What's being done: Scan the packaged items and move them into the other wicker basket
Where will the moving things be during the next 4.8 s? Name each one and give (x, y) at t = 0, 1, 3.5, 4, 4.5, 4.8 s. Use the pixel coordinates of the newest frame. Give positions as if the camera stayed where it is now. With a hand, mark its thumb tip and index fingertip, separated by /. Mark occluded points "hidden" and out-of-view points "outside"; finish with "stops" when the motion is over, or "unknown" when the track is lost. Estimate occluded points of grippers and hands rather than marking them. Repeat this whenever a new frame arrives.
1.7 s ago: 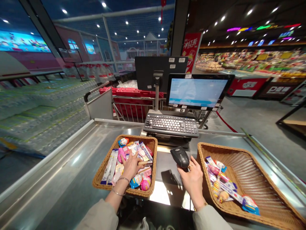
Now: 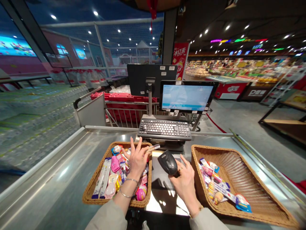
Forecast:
black handheld barcode scanner: (168, 163) (178, 165) (265, 189) (237, 172) (202, 163) (185, 158)
slim brown chocolate bar: (153, 148) (160, 149) (202, 151) hidden hidden hidden
left hand: (148, 151)/(149, 149) (156, 150)/(156, 149) (205, 163)/(210, 155) (187, 158)/(191, 149) (166, 158)/(168, 149) (154, 160)/(155, 151)
right hand: (173, 172)/(169, 165) (183, 177)/(180, 166) (257, 193)/(258, 195) (233, 178)/(234, 178) unknown

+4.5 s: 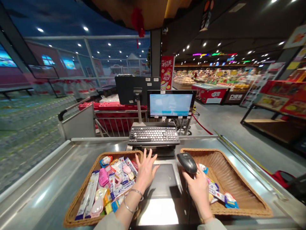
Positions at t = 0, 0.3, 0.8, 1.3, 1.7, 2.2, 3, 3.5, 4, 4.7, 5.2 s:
black handheld barcode scanner: (189, 165) (174, 162) (162, 164) (163, 165) (163, 165) (162, 166) (154, 169) (152, 171) (152, 170) (156, 168) (171, 163)
small white and yellow candy packet: hidden hidden hidden hidden hidden (127, 173) (130, 162) (135, 160) (136, 159) (140, 156) (153, 152)
left hand: (156, 165)/(157, 155) (144, 168)/(145, 159) (127, 173)/(127, 165) (127, 174)/(127, 167) (129, 177)/(129, 166) (129, 178)/(126, 172) (127, 166)/(125, 160) (132, 163)/(130, 157) (133, 162)/(131, 157) (137, 159)/(136, 154) (150, 154)/(150, 149)

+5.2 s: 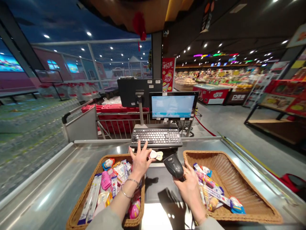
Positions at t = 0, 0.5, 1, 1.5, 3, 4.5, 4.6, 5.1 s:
black handheld barcode scanner: (174, 166) (198, 167) (221, 173) (240, 180) (183, 167) (162, 170) stops
small white and yellow candy packet: (156, 155) (175, 155) (190, 160) (197, 162) hidden hidden hidden hidden
left hand: (153, 157)/(152, 152) (172, 157)/(172, 150) (185, 160)/(186, 153) (193, 163)/(198, 156) (150, 169)/(152, 160) (122, 198)/(124, 198) (123, 198)/(125, 199) (124, 191)/(123, 196)
right hand: (177, 177)/(174, 172) (197, 176)/(197, 170) (218, 181)/(219, 178) (235, 186)/(237, 186) (181, 175)/(183, 175) (160, 178)/(163, 178) (160, 178)/(163, 178) (163, 177)/(165, 177)

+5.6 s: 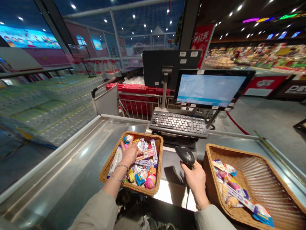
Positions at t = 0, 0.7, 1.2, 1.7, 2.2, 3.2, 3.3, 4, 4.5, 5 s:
black handheld barcode scanner: (185, 155) (182, 154) (183, 155) (183, 155) (187, 157) (191, 161) (192, 161) (205, 165) (232, 172) (264, 185)
pink Dove chocolate bar: (145, 154) (147, 156) (148, 151) (154, 146) (166, 145) (176, 143) (177, 143) (187, 144) (200, 147) (212, 155)
left hand: (139, 150)/(139, 154) (142, 162)/(141, 156) (144, 156)/(142, 151) (150, 151)/(148, 145) (160, 149)/(159, 142) (171, 147)/(171, 141) (172, 147)/(171, 141) (182, 148)/(182, 141) (197, 150)/(197, 143) (209, 155)/(213, 149)
right hand: (183, 162)/(184, 162) (180, 161)/(182, 160) (182, 162)/(183, 160) (183, 165)/(183, 159) (189, 168)/(187, 162) (196, 174)/(191, 165) (197, 174)/(192, 165) (209, 178)/(205, 170) (229, 181)/(230, 173) (257, 194)/(259, 188)

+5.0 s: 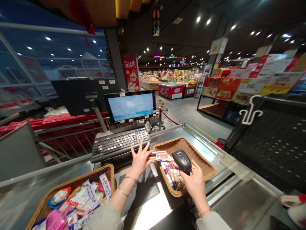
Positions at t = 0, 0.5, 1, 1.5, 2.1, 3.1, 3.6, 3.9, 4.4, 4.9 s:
black handheld barcode scanner: (182, 160) (195, 161) (180, 157) (162, 163) (139, 170) (123, 185) (124, 184) (126, 183) (127, 181) (127, 180)
pink Dove chocolate bar: (159, 156) (171, 168) stops
blue and white Kinder Joy egg: hidden hidden hidden hidden hidden outside outside outside (88, 210) (87, 207)
left hand: (152, 159)/(153, 152) (162, 155)/(166, 146) (148, 157)/(150, 150) (132, 166)/(134, 158) (107, 190)/(110, 180) outside/(93, 226) outside outside (88, 216)/(86, 212) (89, 205)/(88, 207)
right hand: (180, 170)/(182, 164) (192, 168)/(195, 165) (178, 164)/(180, 163) unknown

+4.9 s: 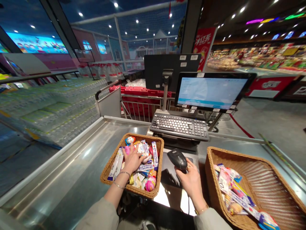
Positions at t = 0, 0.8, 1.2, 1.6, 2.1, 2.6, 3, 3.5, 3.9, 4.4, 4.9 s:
black handheld barcode scanner: (177, 160) (179, 158) (180, 157) (177, 157) (178, 157) (176, 158) (177, 158) (175, 159) (178, 161) (180, 160) (169, 164)
blue and white Kinder Joy egg: (144, 157) (145, 156) (146, 158) (147, 159) (148, 152) (148, 155) (149, 162) (152, 169) (154, 169) (149, 160) (146, 151)
left hand: (145, 156)/(143, 156) (144, 150)/(145, 152) (144, 154)/(143, 146) (147, 163)/(148, 155) (146, 146)/(147, 149) (147, 148)/(147, 151) (144, 153)/(144, 150) (151, 176)/(152, 162) (156, 174)/(161, 165) (151, 162)/(151, 159) (143, 151)/(146, 148)
right hand: (177, 169)/(177, 164) (179, 168)/(179, 163) (180, 167)/(180, 162) (177, 166)/(177, 161) (178, 166)/(177, 161) (177, 167)/(176, 163) (177, 167)/(177, 162) (175, 169)/(175, 163) (179, 171)/(179, 165) (181, 171)/(180, 165) (175, 175)/(170, 167)

